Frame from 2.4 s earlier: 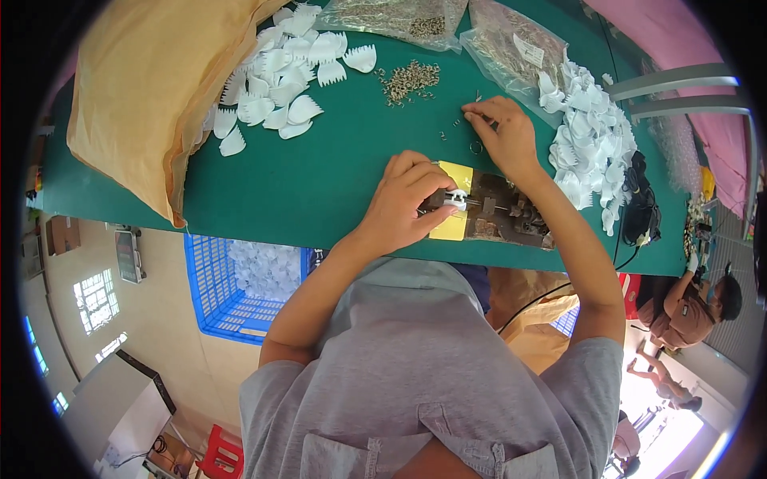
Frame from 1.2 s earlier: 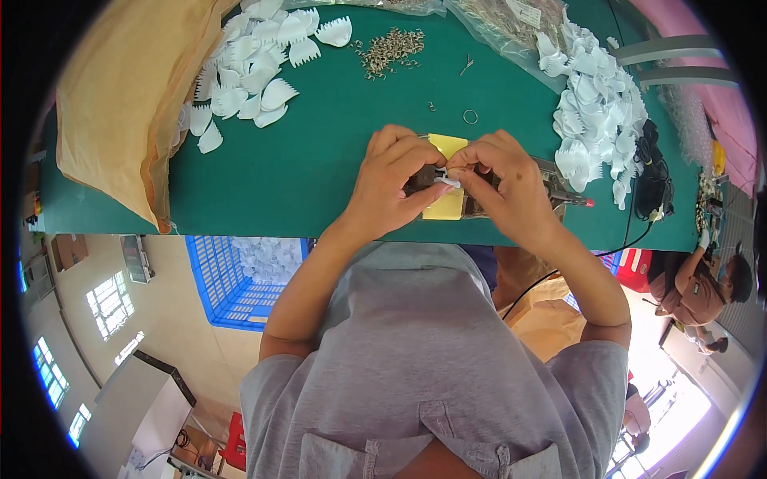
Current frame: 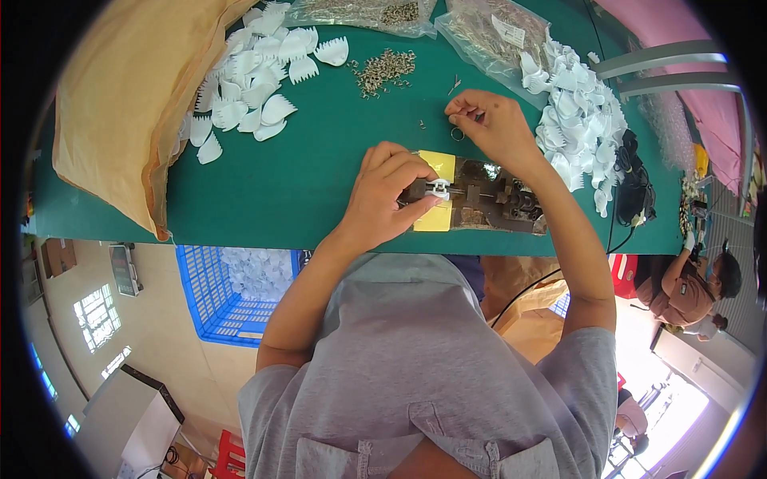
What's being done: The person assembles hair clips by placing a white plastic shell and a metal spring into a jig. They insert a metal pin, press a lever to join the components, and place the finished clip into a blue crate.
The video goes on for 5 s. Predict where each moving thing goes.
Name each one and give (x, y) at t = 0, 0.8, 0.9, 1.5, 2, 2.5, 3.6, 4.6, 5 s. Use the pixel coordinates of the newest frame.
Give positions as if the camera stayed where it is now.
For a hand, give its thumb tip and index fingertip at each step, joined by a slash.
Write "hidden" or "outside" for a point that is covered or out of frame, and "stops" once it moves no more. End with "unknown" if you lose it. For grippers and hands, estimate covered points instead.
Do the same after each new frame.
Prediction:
white plastic hair clip: (439, 189) (435, 191) (434, 192) (433, 191) (434, 187) (435, 190) (413, 211) hidden hidden
red-handled press lever: (569, 212) (569, 212) (569, 212) (569, 212) (569, 212) hidden (584, 216) (575, 214) (570, 213)
white toothed clip shell: hidden hidden hidden hidden hidden hidden hidden (268, 70) (368, 82)
thin metal pin: hidden hidden hidden (461, 91) (448, 183) (452, 191) hidden hidden hidden
left hand: (434, 201)/(429, 179) (430, 202)/(425, 183) (429, 202)/(423, 183) (428, 201)/(422, 182) (429, 195)/(426, 176) (431, 201)/(428, 180) (416, 219)/(406, 200) (265, 79)/(266, 73) (345, 85)/(355, 78)
right hand: (455, 117)/(453, 111) (444, 84)/(456, 87) (447, 79)/(454, 85) (459, 99)/(461, 100) (454, 192)/(457, 185) (512, 198)/(528, 173) (623, 202)/(613, 192) (564, 163)/(566, 156) (554, 142)/(550, 128)

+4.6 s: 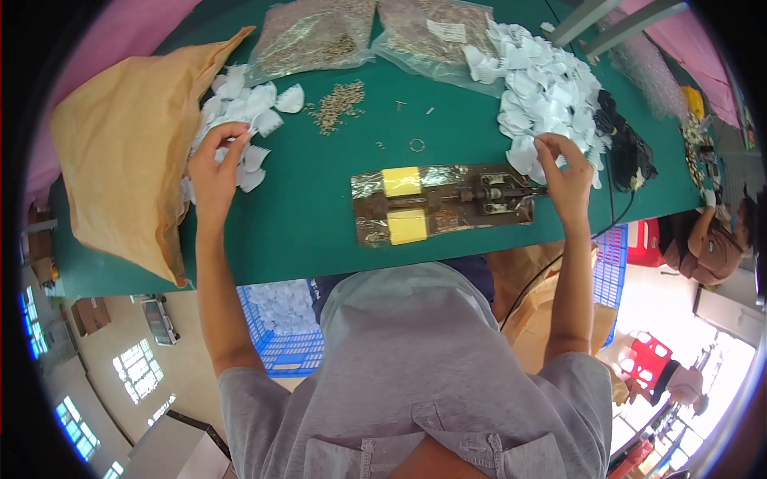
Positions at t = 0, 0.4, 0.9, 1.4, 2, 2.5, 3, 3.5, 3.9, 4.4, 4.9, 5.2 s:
white toothed clip shell: (243, 129) (322, 121) (374, 196) (392, 202) (410, 208) stops
white toothed clip shell: hidden hidden (436, 147) (412, 167) (408, 198) (408, 195) (410, 195) (412, 197) (409, 199) (407, 199) (410, 196) hidden
small metal spring: (380, 145) (380, 145) (380, 145) (380, 145) (380, 145) (380, 145) (387, 143) (403, 188) (399, 198) (398, 199) (400, 200) hidden
left hand: (242, 137)/(243, 132) (303, 129)/(311, 121) (366, 221)/(366, 194) (394, 233)/(399, 222) (399, 215)/(393, 167) (412, 214)/(403, 176) (413, 214)/(403, 194) (413, 215)/(404, 194) (415, 216)/(406, 194) (415, 216)/(404, 196) (414, 216)/(403, 196) (414, 211)/(394, 163)
right hand: (540, 145)/(540, 138) (528, 127)/(521, 114) (455, 150)/(440, 135) (433, 171)/(418, 164) (425, 212)/(421, 185) (427, 207)/(425, 190) (400, 144)/(396, 136) (417, 182)/(423, 179) (420, 197)/(420, 190) (417, 196)/(421, 197) (420, 203)/(420, 196) (419, 183)/(418, 178)

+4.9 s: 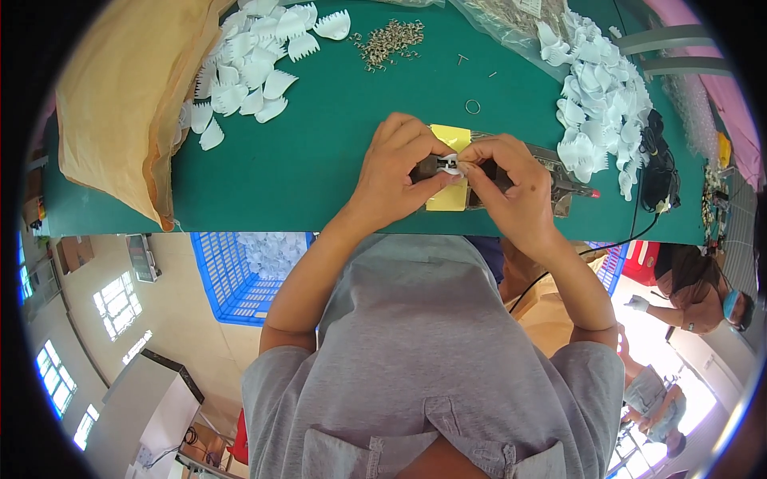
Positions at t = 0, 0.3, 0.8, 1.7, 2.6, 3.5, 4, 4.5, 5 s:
left hand: (449, 181)/(442, 157) (452, 176)/(443, 118) (448, 175)/(443, 105) (449, 181)/(438, 164) (453, 181)/(440, 159) stops
right hand: (464, 169)/(466, 162) (466, 146)/(464, 141) (462, 159)/(459, 153) (466, 111)/(461, 99) (471, 157)/(469, 149) (463, 169)/(466, 166) (461, 149)/(464, 150) stops

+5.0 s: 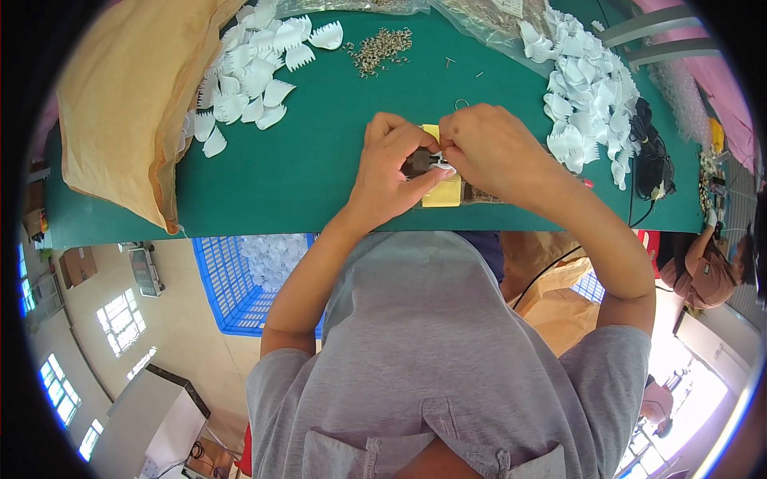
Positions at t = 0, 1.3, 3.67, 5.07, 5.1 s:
red-handled press lever: (587, 183) hidden (615, 192) (592, 188) (594, 188)
white toothed clip shell: (277, 92) (277, 92) (277, 92) (262, 77) (260, 74)
left hand: (447, 175)/(433, 155) (441, 175)/(440, 167) (442, 170)/(438, 158) (267, 82)/(266, 70) (264, 73)/(261, 63)
right hand: (449, 149)/(451, 144) (488, 72)/(488, 69) (625, 177)/(618, 167) (612, 174)/(602, 169) (611, 176)/(601, 170)

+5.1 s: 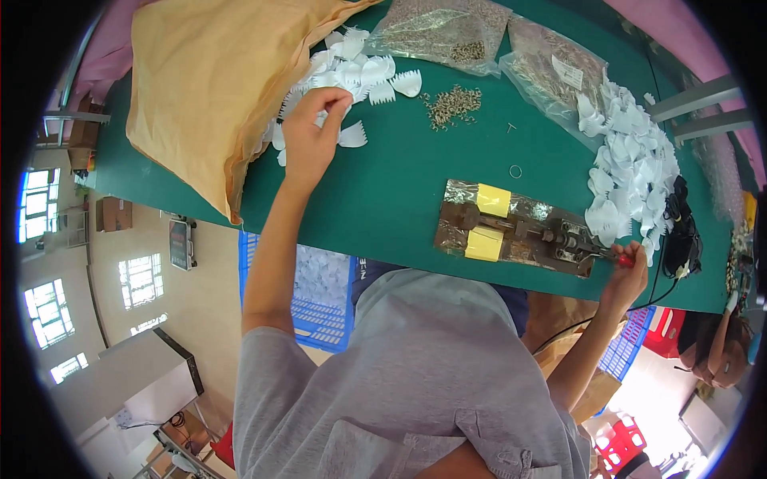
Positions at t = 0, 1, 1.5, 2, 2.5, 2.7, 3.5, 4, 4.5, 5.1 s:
white toothed clip shell: (344, 105) (491, 240) (492, 233) (492, 227) stops
white toothed clip shell: hidden (605, 223) (586, 214) (502, 199) (486, 213) (491, 214) stops
thin metal pin: (512, 127) (512, 127) (512, 127) (512, 127) (512, 127) (512, 127) (510, 124) (516, 201) (502, 218) hidden
left hand: (347, 104)/(345, 94) (483, 247)/(494, 227) (469, 241)/(485, 223) (474, 227)/(487, 211) (477, 232)/(481, 189) (479, 233)/(485, 190) (482, 227)/(487, 196) (480, 229)/(488, 202) (484, 232)/(489, 206) (488, 234)/(488, 210)
right hand: (641, 249)/(632, 242) (496, 249)/(497, 233) (586, 225)/(597, 218) (516, 197)/(505, 177) (496, 226)/(494, 209) (503, 239)/(504, 230) (515, 127)/(519, 123) (527, 203)/(522, 193) (508, 231)/(510, 221) (469, 131)/(465, 123)

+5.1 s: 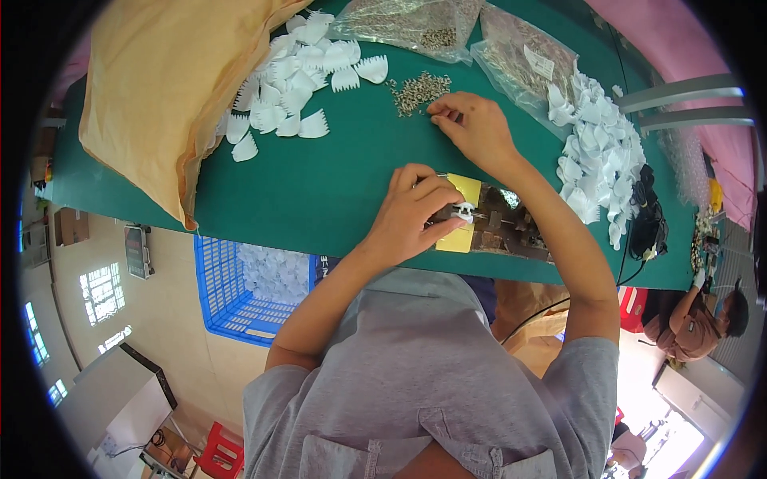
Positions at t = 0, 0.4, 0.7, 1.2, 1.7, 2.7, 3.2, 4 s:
small metal spring: (429, 115) hidden hidden hidden (461, 153) (463, 208) (464, 210) hidden
right hand: (436, 120)/(432, 112) (435, 118)/(438, 114) (470, 142)/(471, 139) (425, 153)/(420, 144) (472, 157)/(467, 149) (472, 211)/(470, 207) (474, 213)/(475, 210) (599, 227)/(600, 219)

